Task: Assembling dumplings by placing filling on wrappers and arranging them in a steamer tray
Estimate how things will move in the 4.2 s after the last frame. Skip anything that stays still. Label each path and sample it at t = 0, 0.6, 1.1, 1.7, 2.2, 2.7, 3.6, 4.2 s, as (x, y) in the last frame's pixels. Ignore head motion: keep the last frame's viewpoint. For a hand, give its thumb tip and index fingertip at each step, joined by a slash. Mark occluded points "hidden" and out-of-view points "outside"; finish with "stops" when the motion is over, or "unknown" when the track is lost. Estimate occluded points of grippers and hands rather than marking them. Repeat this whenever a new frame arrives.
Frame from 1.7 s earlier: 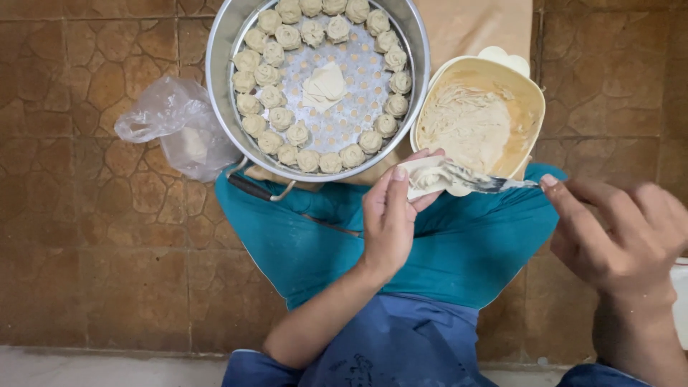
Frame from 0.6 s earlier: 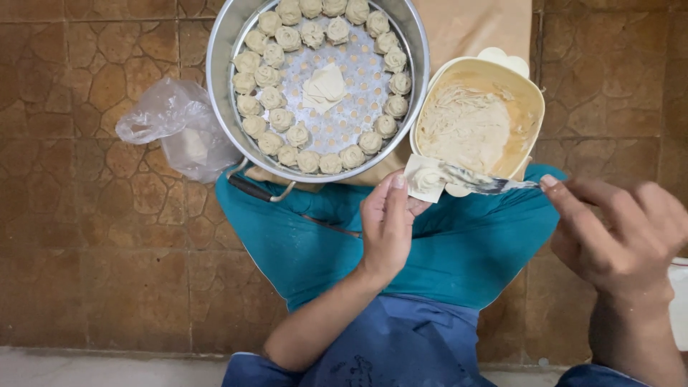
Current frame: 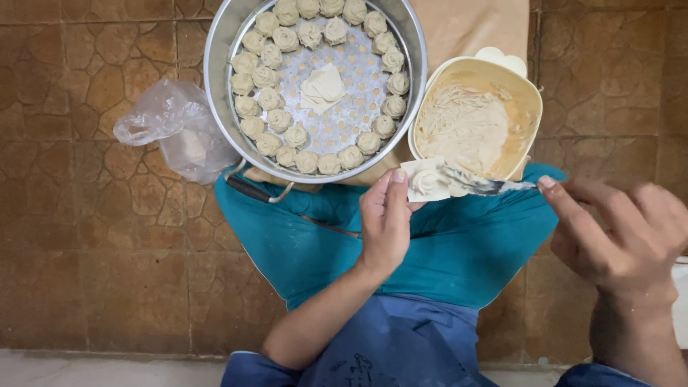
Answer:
metal fork: (512, 186) (512, 188) (512, 192) (516, 190) (517, 192) (519, 188) (520, 142) (480, 142)
square dumpling wrapper with filling: (426, 181) (422, 179) (425, 179) (432, 176) (424, 175) (423, 178) (395, 171) (401, 165)
left hand: (399, 173)/(426, 170) (397, 179)/(424, 164) (400, 183)/(425, 167) (409, 188)/(434, 171) (400, 176)/(427, 166) (397, 177)/(425, 164) (365, 167)/(395, 146) (373, 158)/(401, 140)
right hand: (562, 192)/(539, 180) (562, 196)/(537, 185) (576, 207)/(541, 191) (579, 209)/(546, 187) (574, 199)/(543, 186) (575, 192)/(548, 182) (540, 151)/(546, 158) (492, 143)/(494, 143)

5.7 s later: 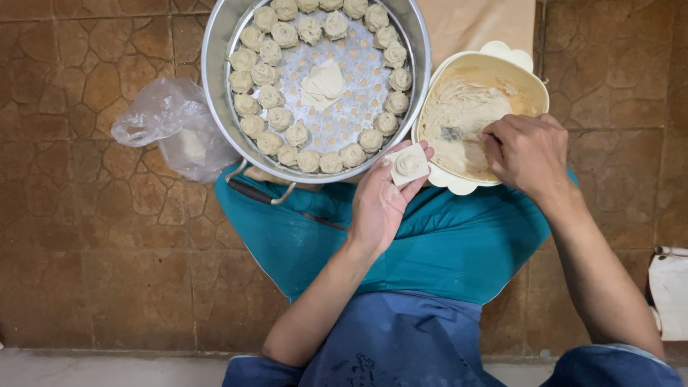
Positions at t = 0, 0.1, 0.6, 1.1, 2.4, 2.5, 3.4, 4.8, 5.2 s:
metal fork: (477, 138) (477, 138) (477, 135) (489, 129) (492, 177) (496, 176) (503, 171) (506, 176) (506, 177)
square dumpling wrapper with filling: (407, 164) (409, 165) (401, 163) (397, 159) (417, 179) (418, 179) (412, 173) (425, 178) (424, 173)
left hand: (385, 162)/(409, 142) (387, 163)/(410, 143) (381, 162)/(403, 141) (375, 157)/(399, 134) (398, 174)/(422, 157) (396, 174)/(422, 157) (388, 170)/(416, 149) (403, 184)/(429, 163) (406, 182)/(431, 159)
right hand: (489, 137)/(490, 138) (487, 138)/(489, 137) (489, 136)/(491, 136) (502, 132)/(504, 133) (546, 187)/(503, 168) (551, 183)/(512, 169) (554, 177)/(525, 169) (559, 192)/(530, 178) (562, 196)/(536, 187)

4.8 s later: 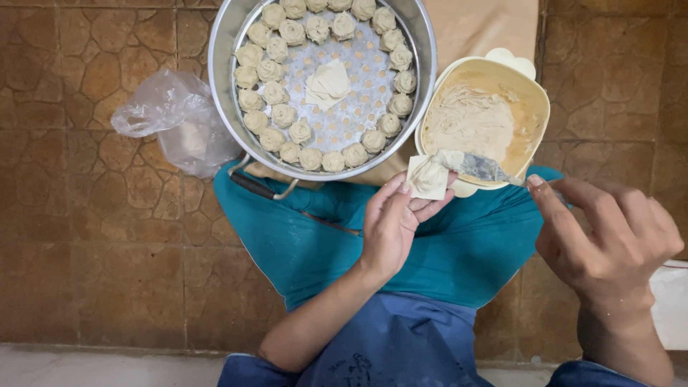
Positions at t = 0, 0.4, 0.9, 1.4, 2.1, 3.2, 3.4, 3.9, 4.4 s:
metal fork: (509, 177) (509, 179) (506, 189) (514, 190) (520, 189) (515, 184) (511, 192) (518, 186) (522, 185)
left hand: (406, 182)/(432, 163) (410, 181)/(434, 159) (398, 169)/(431, 155) (403, 176)/(437, 162) (400, 175)/(432, 157) (404, 172)/(434, 161) (397, 171)/(430, 154) (402, 176)/(433, 164) (402, 175)/(432, 167)
right hand: (560, 195)/(532, 180) (563, 198)/(538, 189) (555, 202)/(523, 190) (554, 200)/(536, 195) (570, 198)/(542, 192) (558, 193)/(533, 185) (551, 203)/(534, 194) (560, 195)/(538, 189) (566, 191)/(545, 187)

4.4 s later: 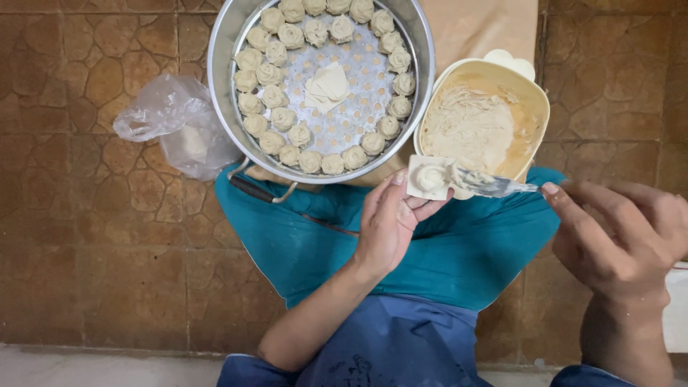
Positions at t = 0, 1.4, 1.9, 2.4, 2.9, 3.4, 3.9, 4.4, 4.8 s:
metal fork: (520, 187) (510, 187) (509, 189) (517, 187) (530, 152) (507, 134) (498, 127) (492, 126) (491, 126)
square dumpling wrapper with filling: (429, 177) (425, 180) (415, 176) (417, 173) (399, 162) (393, 161) (401, 162) stops
left hand: (400, 177)/(430, 169) (398, 178)/(430, 161) (393, 173)/(423, 155) (394, 173)/(424, 157) (372, 166)/(399, 141) (367, 164)/(393, 142) (380, 167)/(400, 143) unknown
right hand: (565, 193)/(543, 189) (559, 197)/(531, 188) (551, 195)/(531, 193) (547, 194)/(539, 186) (558, 171)/(554, 161) (527, 145)/(528, 149) (512, 126)/(519, 132) (502, 127)/(503, 125) (505, 127)/(504, 127)

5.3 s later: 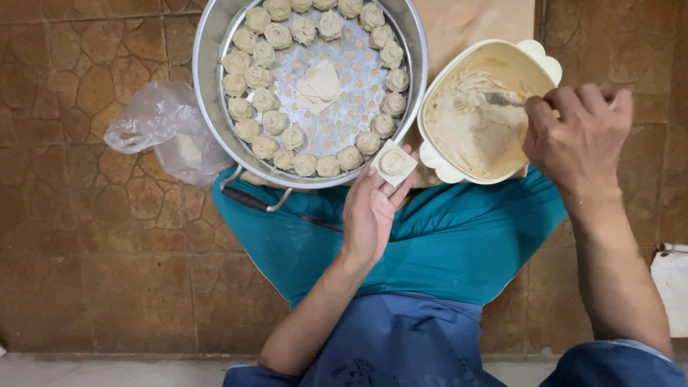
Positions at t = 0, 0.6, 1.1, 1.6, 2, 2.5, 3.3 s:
metal fork: (518, 103) (492, 101) (487, 106) (478, 127) (488, 116) (483, 112) (502, 120)
square dumpling wrapper with filling: (393, 163) (393, 165) (396, 165) (402, 164) (418, 159) stops
left hand: (372, 170)/(392, 145) (372, 173)/(390, 147) (375, 170)/(393, 146) (383, 172)/(399, 146) (400, 166)/(418, 146) stops
right hand: (546, 116)/(542, 119) (509, 107)/(507, 109) (501, 110)/(500, 106) (494, 131)/(493, 130) (501, 122)/(500, 119) (489, 112)/(489, 115) (519, 118)/(517, 122)

